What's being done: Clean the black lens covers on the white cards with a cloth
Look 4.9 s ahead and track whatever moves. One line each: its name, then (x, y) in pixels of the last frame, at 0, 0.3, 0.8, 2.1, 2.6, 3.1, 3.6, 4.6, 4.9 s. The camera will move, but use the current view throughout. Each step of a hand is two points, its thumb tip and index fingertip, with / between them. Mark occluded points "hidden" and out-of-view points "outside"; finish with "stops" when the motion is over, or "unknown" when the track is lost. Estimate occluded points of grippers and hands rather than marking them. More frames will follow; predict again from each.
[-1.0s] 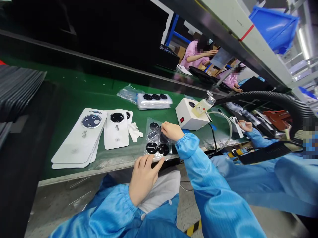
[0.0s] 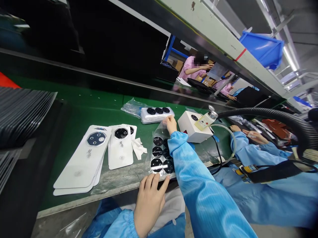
white phone back card with black lens cover: (84, 157) (84, 157) (84, 157) (158, 200) (183, 225) (188, 231) outside (185, 230) (179, 233)
blue protective lens film: (96, 139) (96, 139) (96, 139) (164, 177) (180, 198) (185, 203) (184, 211) (184, 208) (178, 206)
left hand: (163, 191)/(170, 176) (164, 190)/(169, 177) (161, 191)/(169, 176) (156, 215)/(144, 176) (187, 208)/(177, 181) (193, 207)/(174, 178) (186, 200)/(177, 184) (184, 207)/(186, 184) (177, 199)/(177, 180)
right hand: (161, 120)/(163, 118) (163, 130)/(164, 125) (160, 134)/(160, 130) (172, 181)/(169, 171) (195, 195)/(195, 191) (202, 198)/(200, 194) (201, 197)/(203, 203) (197, 196)/(198, 202) (193, 195)/(194, 201)

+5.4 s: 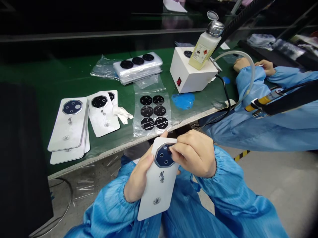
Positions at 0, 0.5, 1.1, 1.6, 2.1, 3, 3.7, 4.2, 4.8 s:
white phone back card with black lens cover: (159, 178) (158, 181) (157, 187) (157, 184) (157, 183) (157, 181) (156, 186) (154, 175) (151, 184)
blue protective lens film: (164, 155) (165, 161) (164, 165) (164, 166) (164, 162) (162, 158) (162, 164) (158, 165) (186, 100)
left hand: (155, 148)/(161, 135) (153, 157)/(165, 140) (150, 159)/(160, 139) (152, 167)/(165, 143) unknown
right hand: (172, 148)/(173, 152) (169, 152)/(176, 148) (176, 151)/(176, 152) (174, 153)/(175, 156) (174, 149)/(174, 154) (174, 149)/(171, 152) (172, 155)/(173, 160) (166, 173)/(165, 175) (188, 102)/(189, 102)

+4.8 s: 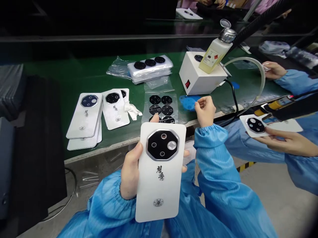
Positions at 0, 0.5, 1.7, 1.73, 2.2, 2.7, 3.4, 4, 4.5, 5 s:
white phone back card with black lens cover: (160, 173) (183, 161) (259, 141) (263, 143) (246, 144) (225, 189) (205, 191) (203, 186) (169, 170) (134, 163)
left hand: (145, 138)/(155, 118) (185, 132)/(193, 130) (271, 139)/(262, 146) (279, 140)/(269, 149) (264, 128)/(265, 137) (227, 151)/(227, 149) (187, 156)/(214, 152) (186, 151)/(218, 157) (160, 144)/(180, 146) (123, 144)/(140, 139)

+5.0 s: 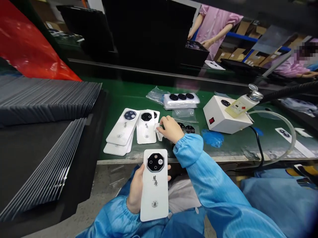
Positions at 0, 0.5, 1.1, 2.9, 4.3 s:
white phone back card with black lens cover: (155, 184) (151, 181) (157, 175) (167, 172) (171, 182)
small white cleaning cloth: (160, 132) (159, 132) (178, 148) (171, 145) (186, 149)
left hand: (148, 162)/(164, 161) (144, 159)/(160, 158) (146, 161)/(170, 161) (160, 179)/(176, 148) (155, 178)/(179, 158)
right hand: (158, 127)/(160, 125) (160, 124)/(161, 126) (181, 134)/(181, 135) (175, 140)/(176, 148) (190, 154)/(188, 156)

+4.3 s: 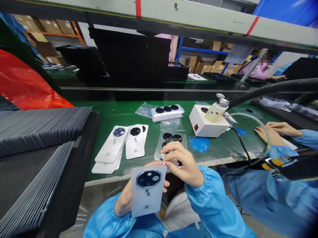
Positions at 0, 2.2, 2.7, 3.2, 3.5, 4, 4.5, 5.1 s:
white phone back card with black lens cover: (148, 191) hidden hidden (154, 193) (159, 197) (160, 195) (160, 195) (158, 194)
small white cleaning cloth: (163, 157) (229, 101) (226, 99) (211, 110) (173, 178) (167, 182) stops
right hand: (167, 162)/(164, 164) (228, 98)/(232, 97) (223, 99)/(226, 96) (213, 113)/(212, 114) (173, 173)/(170, 174) (166, 178)/(160, 180) stops

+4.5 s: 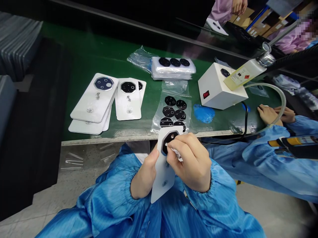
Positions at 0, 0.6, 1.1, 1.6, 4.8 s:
white phone back card with black lens cover: (164, 165) (164, 166) (163, 166) (163, 167) (166, 176)
small white cleaning cloth: (174, 152) (177, 154) (176, 154) (175, 153) (202, 171)
left hand: (161, 145)/(174, 140) (161, 147)/(172, 153) (160, 148)/(171, 157) (162, 146)/(175, 139) (152, 153)/(178, 158)
right hand: (171, 146)/(167, 148) (173, 148)/(169, 150) (171, 148)/(166, 151) (172, 148)/(168, 152) (193, 161)/(194, 167)

